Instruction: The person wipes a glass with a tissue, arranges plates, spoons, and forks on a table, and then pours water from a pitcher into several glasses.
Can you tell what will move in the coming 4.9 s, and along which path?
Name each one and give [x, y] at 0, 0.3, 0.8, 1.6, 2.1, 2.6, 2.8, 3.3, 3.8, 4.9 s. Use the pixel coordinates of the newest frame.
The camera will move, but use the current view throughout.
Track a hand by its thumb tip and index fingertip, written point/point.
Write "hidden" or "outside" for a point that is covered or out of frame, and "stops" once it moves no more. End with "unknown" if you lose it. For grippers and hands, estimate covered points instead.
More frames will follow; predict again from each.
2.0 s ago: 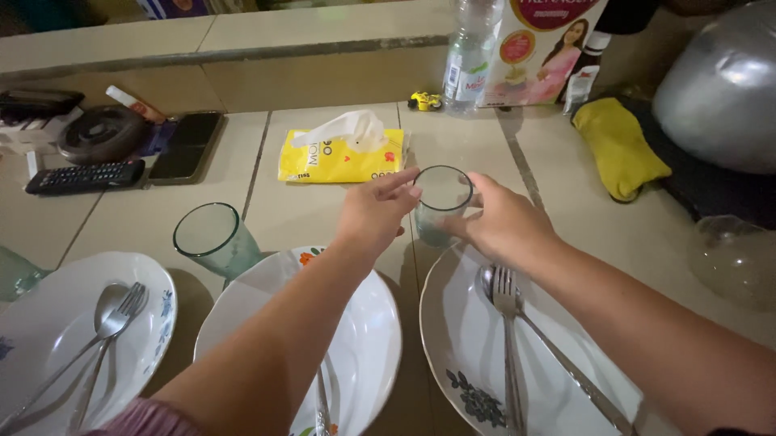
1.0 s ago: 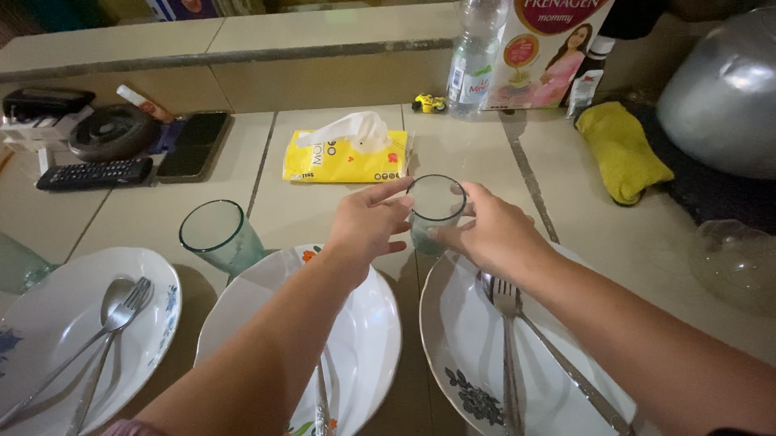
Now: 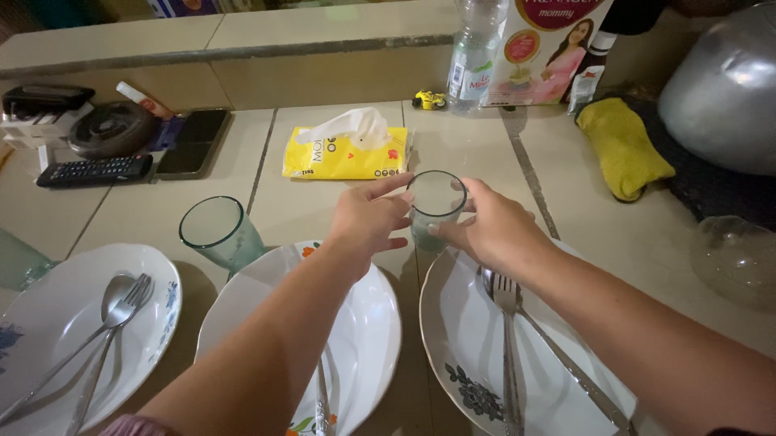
left hand: [410, 198]/[412, 179] [411, 198]/[413, 178] [411, 197]/[408, 182] [710, 207]/[671, 224] outside outside outside outside outside outside
right hand: [433, 234]/[459, 183] [437, 234]/[459, 188] [450, 237]/[466, 187] [648, 273]/[660, 233] outside outside outside outside outside outside

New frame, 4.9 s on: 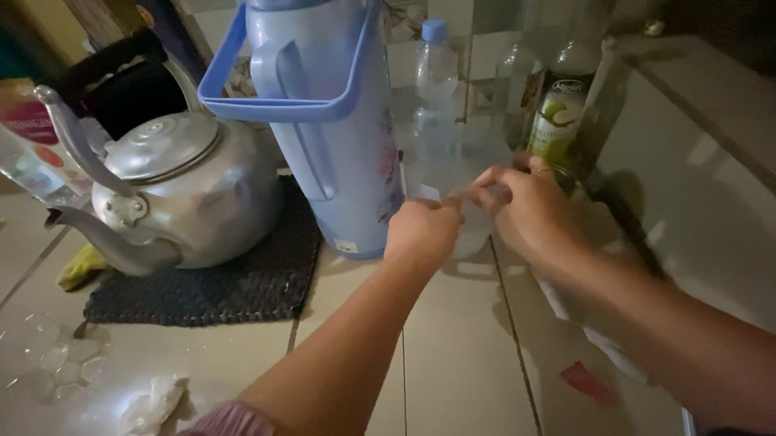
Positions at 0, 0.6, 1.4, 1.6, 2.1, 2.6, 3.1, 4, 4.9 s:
translucent plastic pitcher: [458, 188] [425, 240] [369, 301] [356, 316] [334, 319] [320, 333] [262, 374] outside outside
left hand: [456, 197]/[452, 224] [377, 247]/[387, 266] [288, 278]/[291, 315] [263, 281]/[282, 310] [194, 309]/[263, 276] [157, 320]/[248, 290] [169, 335]/[252, 329] outside outside
right hand: [477, 194]/[483, 191] [421, 267]/[434, 206] [419, 243]/[429, 244] [406, 272]/[411, 279] [379, 301]/[374, 318] [374, 325]/[374, 350] [320, 383]/[321, 402] outside outside

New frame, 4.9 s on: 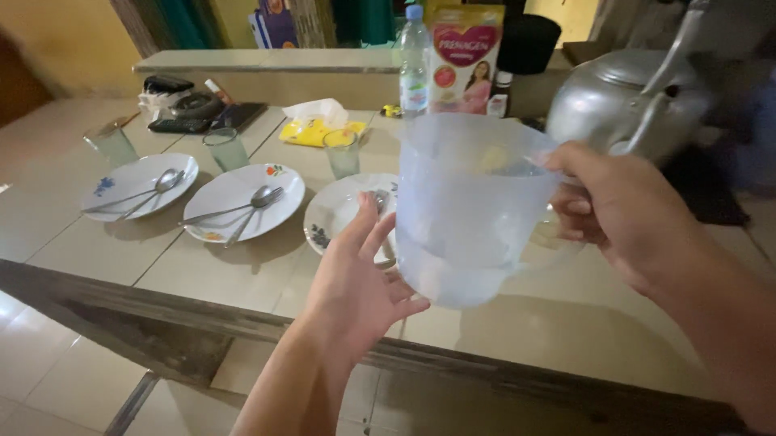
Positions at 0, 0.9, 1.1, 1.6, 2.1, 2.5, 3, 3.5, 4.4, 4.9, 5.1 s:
translucent plastic pitcher: [469, 208] [428, 133] [423, 124] [416, 121] [410, 123] [415, 123] [417, 119] [416, 117] [424, 118] [418, 114] [417, 116]
left hand: [361, 195]/[394, 223] [356, 143]/[377, 161] [349, 133]/[377, 148] [346, 145]/[341, 125] [356, 146]/[343, 126] [352, 161]/[347, 140] [327, 159]/[335, 149] [321, 141]/[329, 151] stops
right hand: [551, 160]/[569, 181] [471, 86]/[466, 100] [460, 76]/[460, 90] [440, 71]/[450, 91] [430, 72]/[437, 88] [436, 73]/[443, 92] [434, 68]/[448, 84] [427, 67]/[438, 80] [436, 67]/[444, 78] [426, 67]/[436, 78] [425, 66]/[435, 75]

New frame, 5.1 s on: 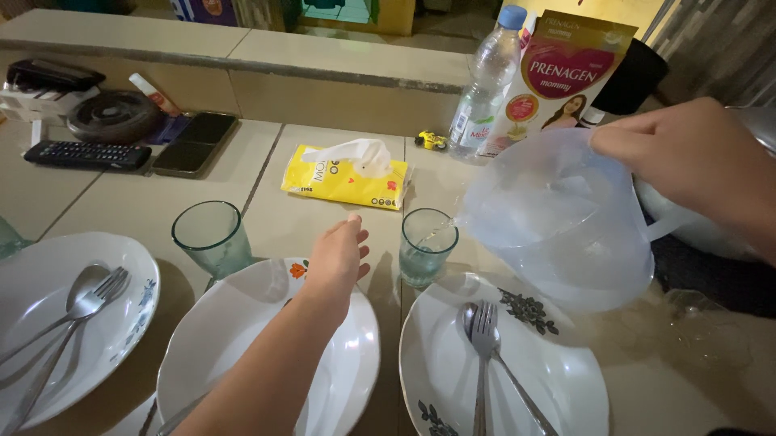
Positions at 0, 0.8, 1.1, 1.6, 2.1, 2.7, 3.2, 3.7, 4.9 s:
left hand: [354, 218]/[359, 224] [349, 211]/[353, 216] [350, 213]/[355, 219] [353, 213]/[356, 219] [355, 213]/[358, 219] [361, 215]/[369, 219] [376, 206]/[379, 212] [367, 172]/[386, 183] [393, 204]/[404, 212]
right hand: [602, 145]/[598, 153] [609, 145]/[603, 154] [609, 146]/[603, 155] [609, 145]/[602, 150] [606, 147]/[601, 159] [611, 144]/[612, 148] [610, 144]/[621, 167] [596, 142]/[599, 152] [571, 135]/[570, 134]

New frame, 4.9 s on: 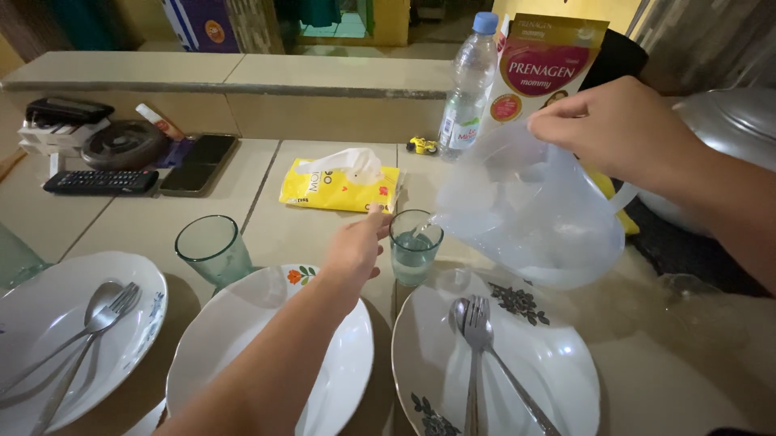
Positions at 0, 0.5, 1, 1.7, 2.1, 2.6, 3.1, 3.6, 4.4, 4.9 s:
translucent plastic pitcher: [531, 206] [532, 207] [533, 210] [529, 208] [528, 192] [507, 203] [424, 240] [294, 268] [235, 250] [210, 254]
left hand: [377, 213]/[391, 219] [390, 230]/[395, 223] [390, 228]/[395, 227] [393, 229]/[397, 223] [379, 221]/[383, 221] [331, 206]/[355, 210] [264, 201]/[306, 204] [127, 189]/[189, 194] [131, 302]/[92, 203] [144, 302]/[138, 233]
right hand: [539, 133]/[541, 131] [538, 132]/[541, 130] [537, 134]/[540, 131] [552, 126]/[546, 133] [578, 97]/[573, 113] [568, 97]/[565, 129] [486, 138]/[496, 189] [329, 174]/[346, 200] [245, 156]/[267, 151] [196, 156]/[231, 153]

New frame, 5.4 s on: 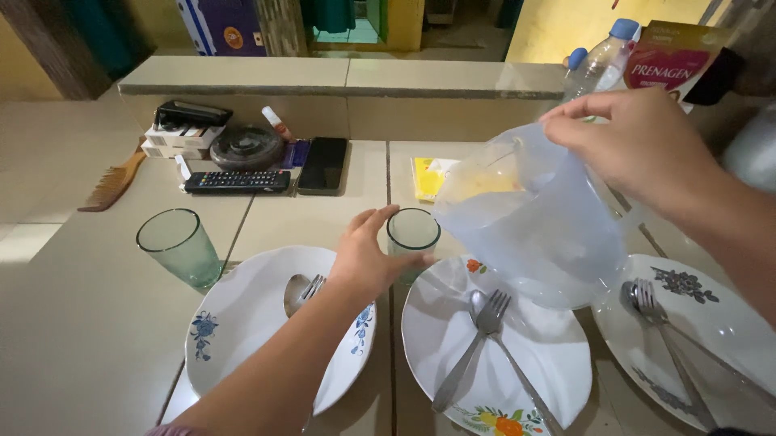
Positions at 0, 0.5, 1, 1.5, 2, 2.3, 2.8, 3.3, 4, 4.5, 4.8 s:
left hand: [430, 262]/[391, 209] [280, 215]/[338, 217] [273, 224]/[335, 211] [277, 226]/[337, 211] [273, 220]/[334, 208] [274, 217]/[333, 206] [275, 214]/[334, 205] [329, 196]/[349, 194] [302, 200]/[347, 194] stops

